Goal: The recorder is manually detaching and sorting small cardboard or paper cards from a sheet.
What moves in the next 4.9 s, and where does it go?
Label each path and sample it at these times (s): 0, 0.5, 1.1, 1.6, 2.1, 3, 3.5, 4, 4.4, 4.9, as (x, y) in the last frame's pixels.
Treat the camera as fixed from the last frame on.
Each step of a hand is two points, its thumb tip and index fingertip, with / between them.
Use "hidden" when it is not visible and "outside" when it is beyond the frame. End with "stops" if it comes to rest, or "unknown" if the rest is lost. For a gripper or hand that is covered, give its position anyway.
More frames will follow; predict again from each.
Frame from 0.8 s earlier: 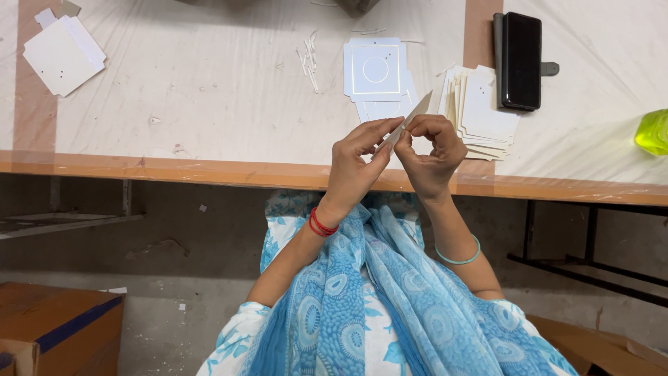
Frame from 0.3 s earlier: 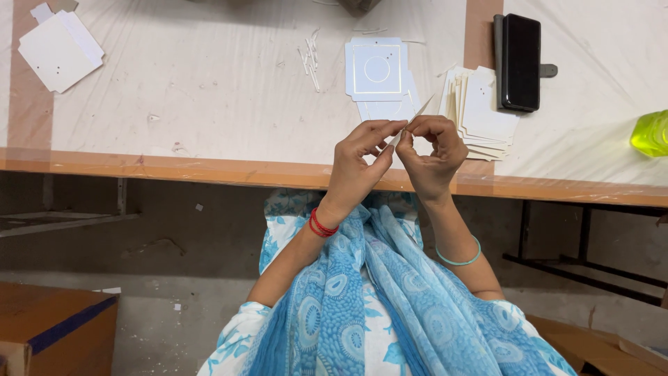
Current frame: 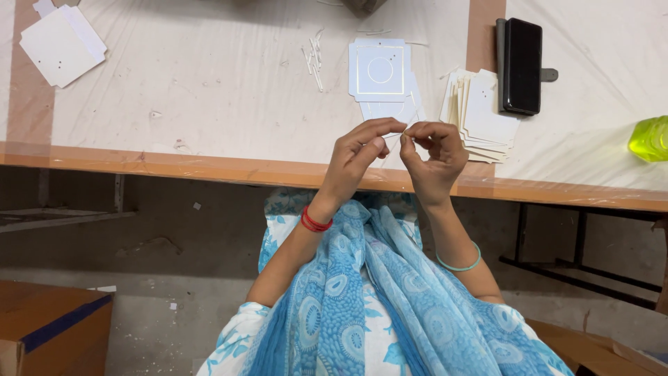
cream die-cut card: (401, 133) (390, 138) (387, 140) (391, 146) (385, 137) (416, 163) (492, 115) (500, 102) (503, 101) (480, 91)
black phone in flip case: (521, 66) (521, 66) (521, 66) (521, 66) (521, 66) (521, 66) (536, 55) (559, 59) (547, 54) (525, 53)
left hand: (381, 145)/(400, 125) (383, 135)/(386, 138) (380, 136)/(383, 133) (387, 151)/(389, 140) (382, 156)/(398, 134) (424, 154)/(406, 124) (502, 81)/(483, 78) (508, 75)/(485, 66) (505, 81)/(487, 66) (428, 64)/(422, 28)
right hand: (403, 137)/(419, 133) (390, 150)/(404, 144) (391, 145)/(397, 141) (400, 145)/(412, 142) (413, 173)/(408, 135) (443, 168)/(431, 150) (516, 85)/(561, 66) (566, 80)/(562, 75) (537, 88)/(554, 81) (502, 91)/(536, 74)

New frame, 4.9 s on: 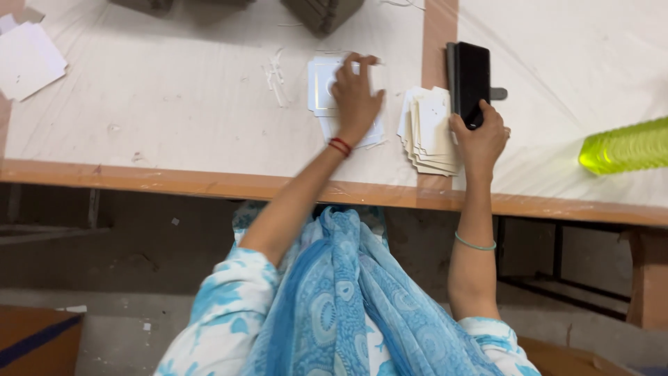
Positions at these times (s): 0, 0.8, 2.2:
black phone in flip case: (471, 85) (457, 81) (450, 83)
die-cut card with circle and square design: (337, 85) (277, 76) (200, 129)
left hand: (383, 93)/(374, 61) (244, 76)/(234, 58) (167, 147)/(164, 141)
right hand: (453, 119)/(483, 104) (441, 116)/(472, 101) (338, 48)/(340, 47)

